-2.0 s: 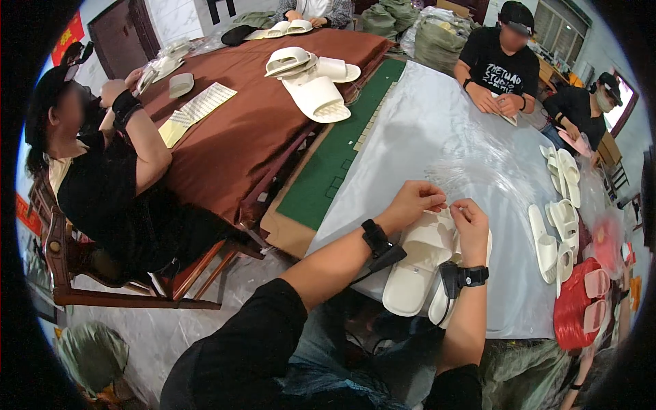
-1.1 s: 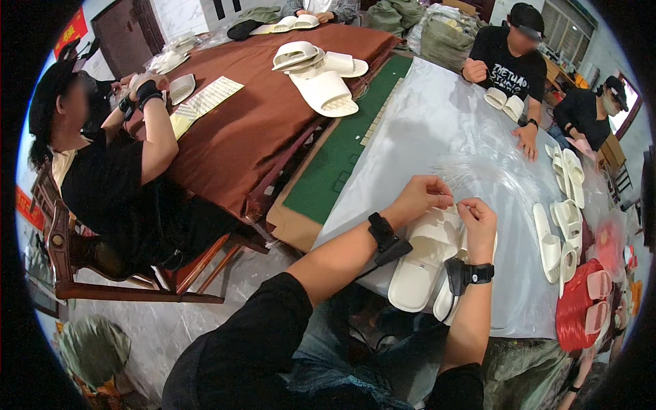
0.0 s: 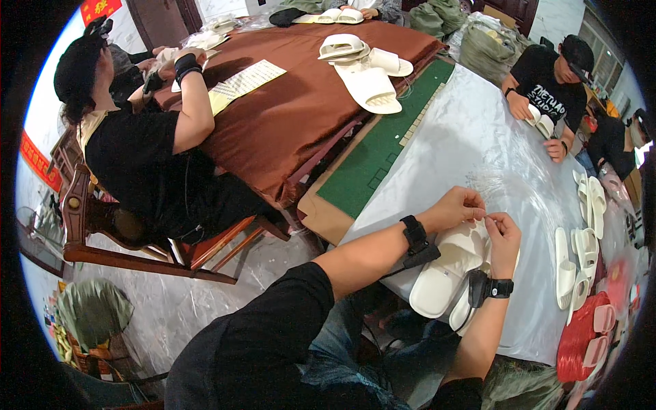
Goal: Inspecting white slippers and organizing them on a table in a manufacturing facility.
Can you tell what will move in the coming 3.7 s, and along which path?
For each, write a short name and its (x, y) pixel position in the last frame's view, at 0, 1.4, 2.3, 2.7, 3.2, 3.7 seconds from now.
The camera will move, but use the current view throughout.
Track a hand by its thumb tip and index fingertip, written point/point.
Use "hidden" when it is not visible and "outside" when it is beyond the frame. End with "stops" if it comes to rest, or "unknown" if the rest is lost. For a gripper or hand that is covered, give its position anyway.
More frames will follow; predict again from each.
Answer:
white slipper: (448, 271) (448, 271) (449, 255) (449, 255) (455, 259) (461, 264)
white slipper: (466, 297) (466, 297) (488, 271) (488, 271) (500, 268) (498, 285)
left hand: (484, 215)/(482, 214) (461, 181)/(461, 183) (471, 170)/(470, 172) (253, 110)/(254, 134) (405, 207)/(404, 206) (431, 330)/(441, 321)
right hand: (488, 218)/(488, 218) (483, 211)/(481, 210) (449, 265)/(464, 244) (448, 270)/(472, 252) (476, 278)/(479, 268) (461, 328)/(460, 325)

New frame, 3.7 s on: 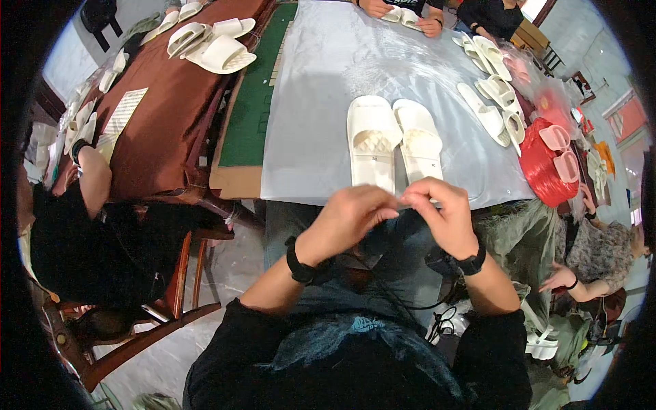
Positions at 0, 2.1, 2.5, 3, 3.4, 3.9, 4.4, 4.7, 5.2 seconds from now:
white slipper with size sticker: (188, 38) (188, 38) (188, 38) (188, 38) (185, 41) (145, 16) (350, 137) (365, 152) (355, 127)
white slipper with size sticker: (196, 44) (196, 44) (196, 44) (196, 44) (195, 41) outside (403, 166) (405, 182) (423, 170)
left hand: (389, 216)/(391, 203) (350, 152)/(352, 149) (318, 94)/(320, 67) (177, 47)/(158, 71) (179, 55)/(173, 66) (139, 45)/(135, 43) (308, 108)/(316, 99) (335, 118)/(338, 117) (307, 103)/(313, 100)
right hand: (413, 196)/(411, 196) (378, 144)/(369, 132) (463, 145)/(454, 152) (491, 224)/(483, 229) (489, 236)/(480, 241) (460, 209)/(452, 218) (449, 179)/(440, 182) (442, 187)/(433, 191) (463, 188)/(457, 190)

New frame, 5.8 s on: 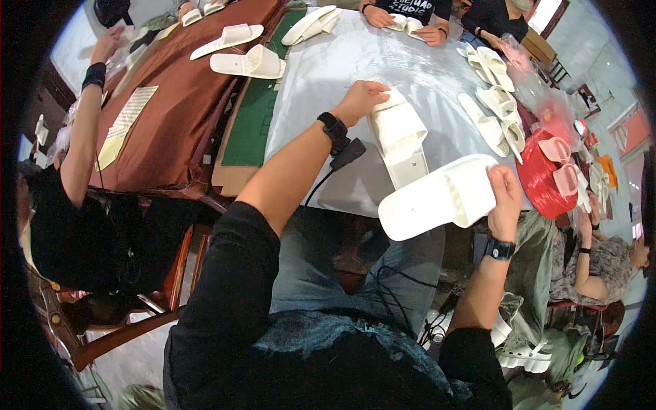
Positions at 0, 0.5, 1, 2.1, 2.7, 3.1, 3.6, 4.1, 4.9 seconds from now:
white slipper with size sticker: (400, 138) (371, 150) (380, 165) (369, 154) (361, 154) (361, 154) (354, 146) (357, 147) (362, 148)
white slipper with size sticker: (441, 197) (423, 176) (436, 175) (417, 160) (402, 156) (402, 155) (411, 153) (410, 152) (406, 151)
left hand: (388, 97)/(388, 93) (368, 101)/(370, 99) (356, 107)/(360, 103) (353, 148)/(344, 129) (351, 150)/(339, 124) (351, 150)/(339, 125) (339, 142)/(324, 124) (344, 145)/(325, 122) (354, 143)/(336, 120)
right hand: (495, 174)/(491, 175) (462, 132)/(459, 140) (454, 127)/(455, 136) (433, 160)/(432, 160) (416, 152)/(415, 154) (413, 154)/(409, 160) (420, 165)/(417, 166) (417, 163)/(414, 165) (417, 156)/(415, 159)

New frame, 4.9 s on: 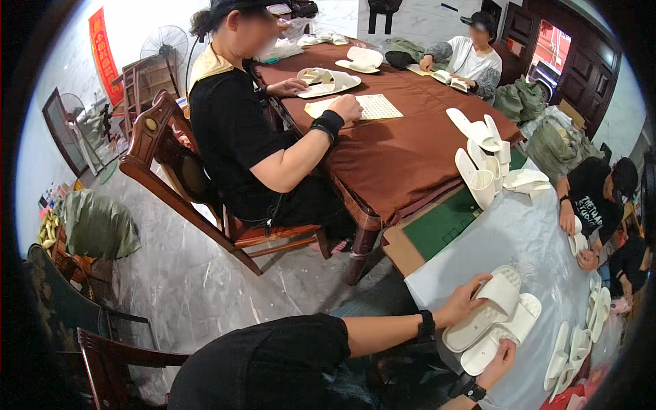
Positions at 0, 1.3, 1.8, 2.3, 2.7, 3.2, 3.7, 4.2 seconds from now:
left hand: (484, 301)/(490, 275) (480, 302)/(488, 278) (477, 301)/(485, 277) (480, 300)/(487, 278) (478, 295)/(483, 274) (475, 301)/(489, 281) (474, 299)/(485, 280) (484, 274)/(491, 264)
right hand: (505, 342)/(501, 344) (500, 345)/(496, 345) (499, 343)/(494, 344) (500, 344)/(496, 344) (497, 341)/(494, 340) (505, 353)/(506, 353) (492, 380)/(488, 383) (483, 372)/(481, 366)

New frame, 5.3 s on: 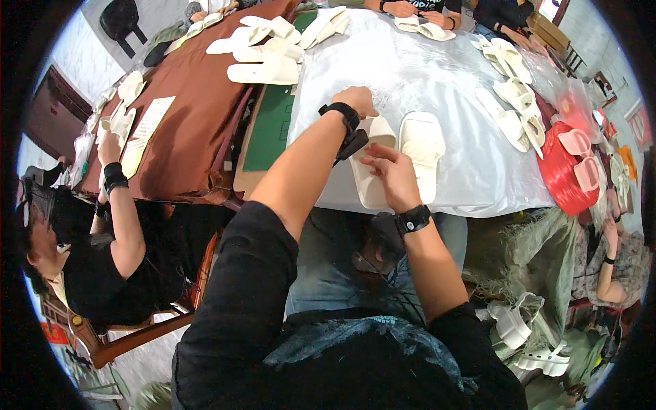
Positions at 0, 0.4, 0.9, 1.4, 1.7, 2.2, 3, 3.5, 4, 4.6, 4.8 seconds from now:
left hand: (375, 114)/(361, 116) (362, 116)/(359, 111) (360, 112)/(352, 113) (378, 87)/(378, 88) (400, 87)/(402, 88) (420, 106)/(416, 109) (417, 119)/(413, 121) (411, 119)/(410, 123) (415, 120)/(414, 122) stops
right hand: (377, 160)/(370, 147) (366, 157)/(356, 145) (367, 152)/(360, 141) (414, 187)/(403, 175) (438, 187)/(428, 190) (425, 152)/(425, 158) (407, 138)/(410, 139) (419, 142)/(416, 140) (436, 147)/(437, 147) (420, 142)/(416, 140) (420, 141)/(416, 136)

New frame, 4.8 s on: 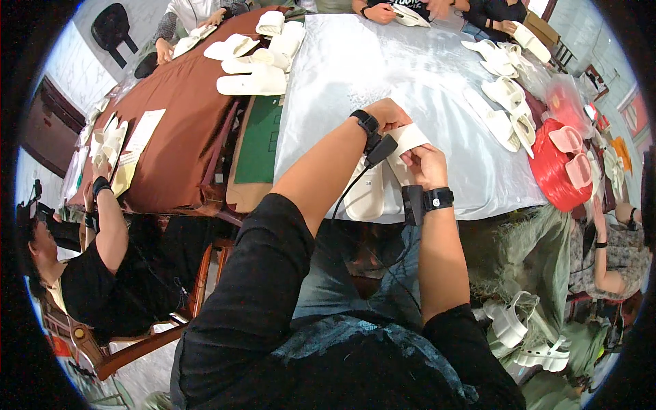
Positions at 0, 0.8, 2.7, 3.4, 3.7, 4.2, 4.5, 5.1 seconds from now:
white slipper with size sticker: (410, 153) (407, 166) stops
left hand: (410, 123)/(408, 127) (414, 99)/(414, 106) (384, 108)/(384, 111) stops
right hand: (412, 149)/(408, 144) (436, 150)/(433, 151) (400, 100)/(396, 100) (397, 107)/(398, 103) stops

